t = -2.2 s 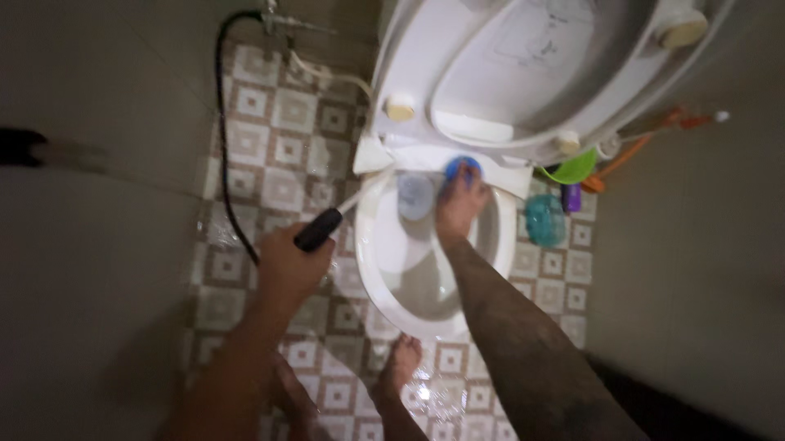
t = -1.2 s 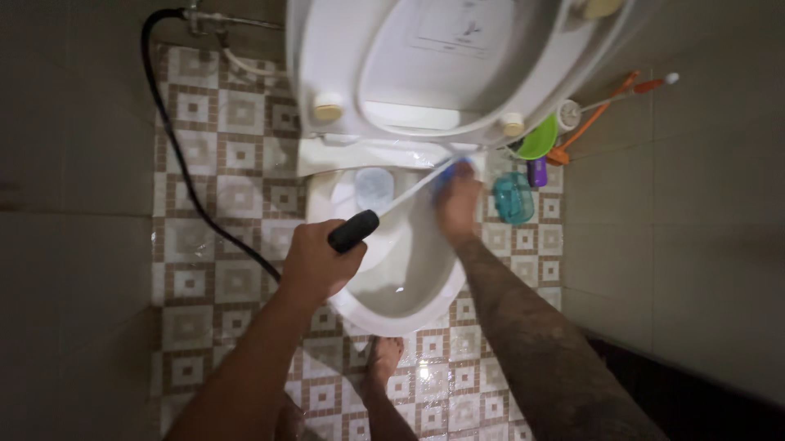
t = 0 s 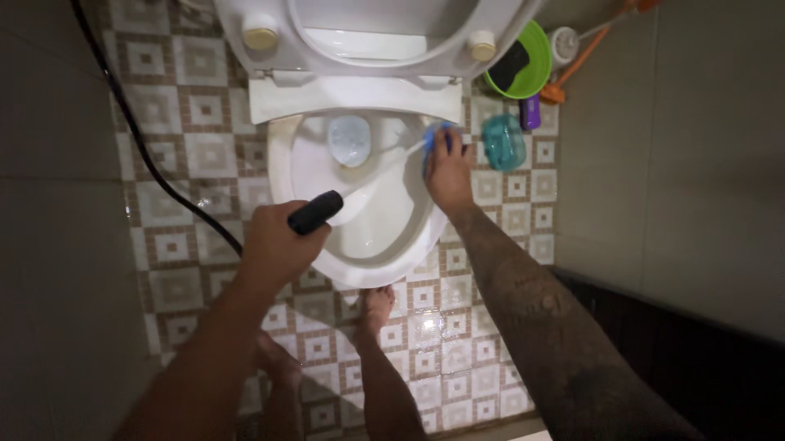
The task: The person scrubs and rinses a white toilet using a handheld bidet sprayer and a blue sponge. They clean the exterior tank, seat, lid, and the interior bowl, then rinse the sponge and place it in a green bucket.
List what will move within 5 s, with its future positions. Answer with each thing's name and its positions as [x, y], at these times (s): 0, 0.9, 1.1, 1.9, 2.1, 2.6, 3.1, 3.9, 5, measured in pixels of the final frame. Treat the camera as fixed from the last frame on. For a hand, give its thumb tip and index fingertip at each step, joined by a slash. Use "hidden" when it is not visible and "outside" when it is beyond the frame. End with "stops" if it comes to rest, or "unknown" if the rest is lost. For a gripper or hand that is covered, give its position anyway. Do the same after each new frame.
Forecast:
black handheld bidet sprayer: [315, 213] [273, 313] [225, 321] [112, 271] [96, 265] [82, 270] [156, 300] [224, 296] [256, 246]
blue oval sponge: [439, 141] [406, 242] [339, 272] [239, 215] [224, 138] [218, 148] [303, 260] [330, 228] [306, 167]
left hand: [326, 232]/[319, 226] [281, 325]/[274, 324] [232, 336]/[227, 334] [125, 279]/[131, 281] [108, 276]/[113, 281] [95, 276]/[107, 274] [164, 313]/[162, 315] [229, 305]/[220, 305] [267, 251]/[260, 260]
right hand: [434, 163]/[440, 137] [395, 254]/[402, 232] [333, 291]/[331, 273] [238, 237]/[229, 204] [226, 167]/[220, 131] [224, 173]/[210, 143] [304, 275]/[303, 246] [339, 237]/[322, 213] [310, 178]/[306, 156]

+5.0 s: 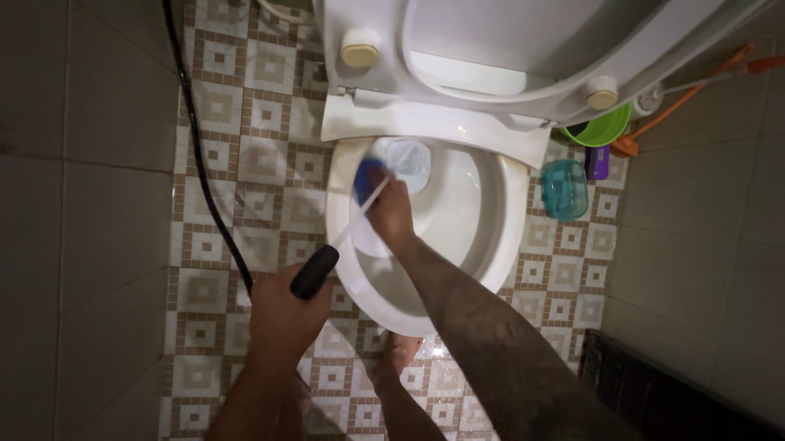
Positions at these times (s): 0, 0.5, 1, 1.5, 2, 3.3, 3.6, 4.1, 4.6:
black handheld bidet sprayer: [314, 272] [329, 264] [327, 261] [302, 258] [322, 204] [333, 185] [338, 189] [357, 192] [361, 199]
blue oval sponge: [368, 181] [419, 217] [411, 118] [414, 134] [412, 110] [469, 96] [409, 93] [442, 98] [451, 208]
left hand: [325, 281]/[315, 289] [336, 278]/[328, 274] [337, 269]/[326, 273] [315, 268]/[306, 280] [332, 216]/[321, 216] [335, 202]/[327, 196] [341, 203]/[332, 198] [357, 207]/[349, 195] [357, 214]/[349, 204]
right hand: [370, 194]/[371, 171] [419, 236]/[417, 214] [419, 116]/[441, 100] [419, 122]/[437, 113] [422, 106]/[435, 102] [453, 109]/[459, 104] [410, 103]/[415, 92] [429, 121]/[429, 95] [447, 193]/[456, 184]

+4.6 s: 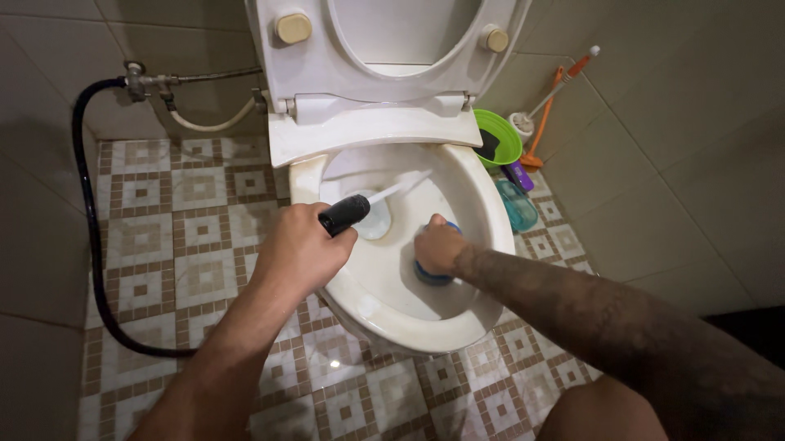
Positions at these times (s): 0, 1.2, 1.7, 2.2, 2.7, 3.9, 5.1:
black handheld bidet sprayer: [343, 214] [297, 215] [298, 235] [302, 252] [303, 253] [264, 210] [528, 385]
blue oval sponge: [437, 257] [381, 264] [377, 286] [411, 293] [388, 293] [384, 271] [533, 215]
left hand: [346, 229]/[333, 233] [301, 235]/[304, 230] [300, 257]/[302, 254] [306, 271]/[298, 277] [314, 275]/[311, 272] [266, 234]/[255, 244] [525, 413]/[505, 402]
right hand: [424, 242]/[427, 235] [379, 261]/[369, 244] [370, 286]/[351, 267] [408, 299]/[381, 281] [383, 291]/[356, 274] [380, 273]/[354, 248] [551, 209]/[532, 207]

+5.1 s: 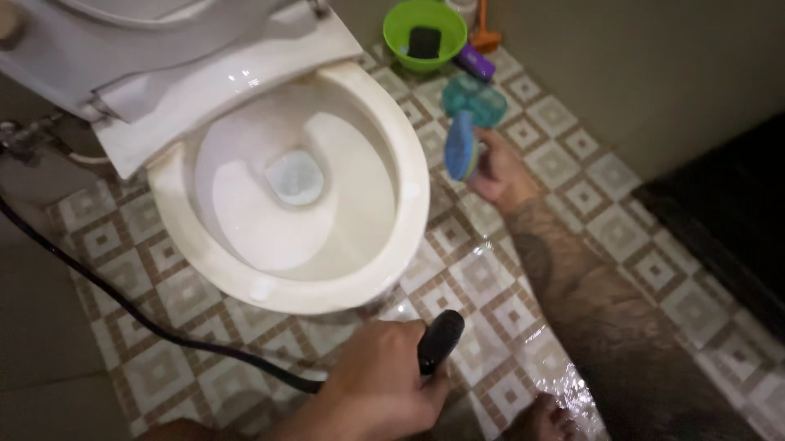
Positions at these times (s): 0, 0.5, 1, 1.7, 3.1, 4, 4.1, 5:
black handheld bidet sprayer: [438, 342] [404, 313] [362, 325] [379, 244] [357, 253] [123, 306] [125, 298] [112, 287]
blue oval sponge: [460, 146] [396, 218] [388, 206] [370, 145] [383, 196] [252, 295] [257, 295] [298, 298]
left hand: [435, 374]/[418, 367] [418, 317]/[404, 324] [378, 322]/[366, 321] [396, 249]/[383, 264] [371, 251]/[361, 257] [159, 311]/[147, 311] [159, 305]/[154, 297] [142, 292]/[131, 300]
right hand: [474, 131]/[457, 137] [408, 198]/[389, 199] [388, 223]/[389, 188] [378, 158]/[372, 129] [387, 216]/[396, 175] [289, 316]/[257, 301] [262, 305]/[245, 286] [242, 252]/[252, 246]

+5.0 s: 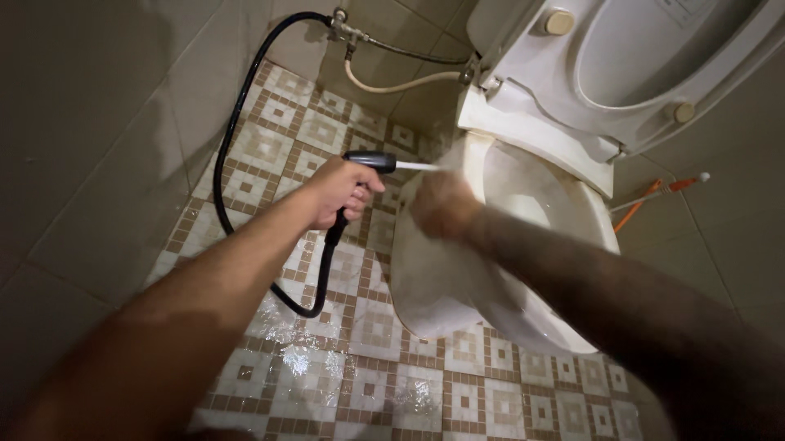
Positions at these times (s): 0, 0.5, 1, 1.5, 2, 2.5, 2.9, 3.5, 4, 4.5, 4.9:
black handheld bidet sprayer: [367, 164] [365, 253] [373, 268] [361, 233] [349, 145] outside outside [417, 46] [394, 138] [382, 190] [384, 212]
blue oval sponge: [474, 293] [484, 307] [463, 292] [445, 278] [424, 262] [458, 256] [492, 250] [557, 239] [490, 307] [427, 282] [413, 217]
white toilet seat and lid: [650, 51] [650, 51] [650, 51] [650, 51] [650, 51] outside outside [627, 142] [575, 180] [589, 178] [589, 178]
left hand: [377, 185]/[366, 183] [378, 273]/[369, 272] [383, 284]/[372, 283] [377, 248]/[360, 250] [370, 158]/[358, 163] outside [438, 15]/[422, 12] [426, 75]/[415, 72] [405, 157]/[394, 154] [395, 199]/[384, 202] [378, 199]/[389, 220]
right hand: [426, 216]/[433, 217] [503, 357]/[471, 321] [434, 263]/[436, 238] [427, 259]/[435, 233] [416, 302]/[402, 267] outside outside [611, 271]/[579, 182] [522, 339]/[516, 251] [424, 293]/[435, 262] [430, 212]/[408, 207]

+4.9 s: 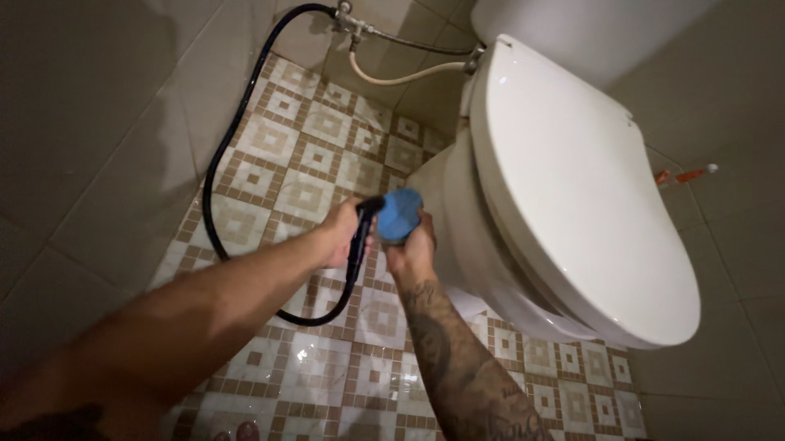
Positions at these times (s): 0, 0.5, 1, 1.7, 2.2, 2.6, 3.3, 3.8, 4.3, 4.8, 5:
black handheld bidet sprayer: [367, 211] [383, 218] [386, 238] [402, 239] [437, 278] [441, 266] [442, 257] [442, 254] [445, 254] [449, 259] [441, 265]
blue oval sponge: [399, 214] [382, 196] [373, 197] [383, 225] [412, 231] [447, 215] [461, 201] [445, 201] [433, 166] [454, 179] [413, 180]
left hand: [362, 196]/[372, 220] [376, 207]/[381, 216] [355, 205]/[348, 192] [389, 229]/[385, 231] [422, 232]/[418, 229] [458, 230]/[444, 197] [459, 215]/[463, 197] [448, 208]/[450, 188] [436, 174]/[435, 163] [449, 192]/[449, 174] [414, 187]/[412, 171]
right hand: [417, 211]/[393, 204] [413, 217]/[387, 219] [377, 232]/[369, 242] [383, 243]/[386, 247] [423, 275]/[421, 294] [427, 263]/[431, 272] [427, 255]/[435, 259] [429, 256]/[433, 262] [432, 256]/[434, 266] [434, 262]/[438, 269] [427, 269]/[430, 276]

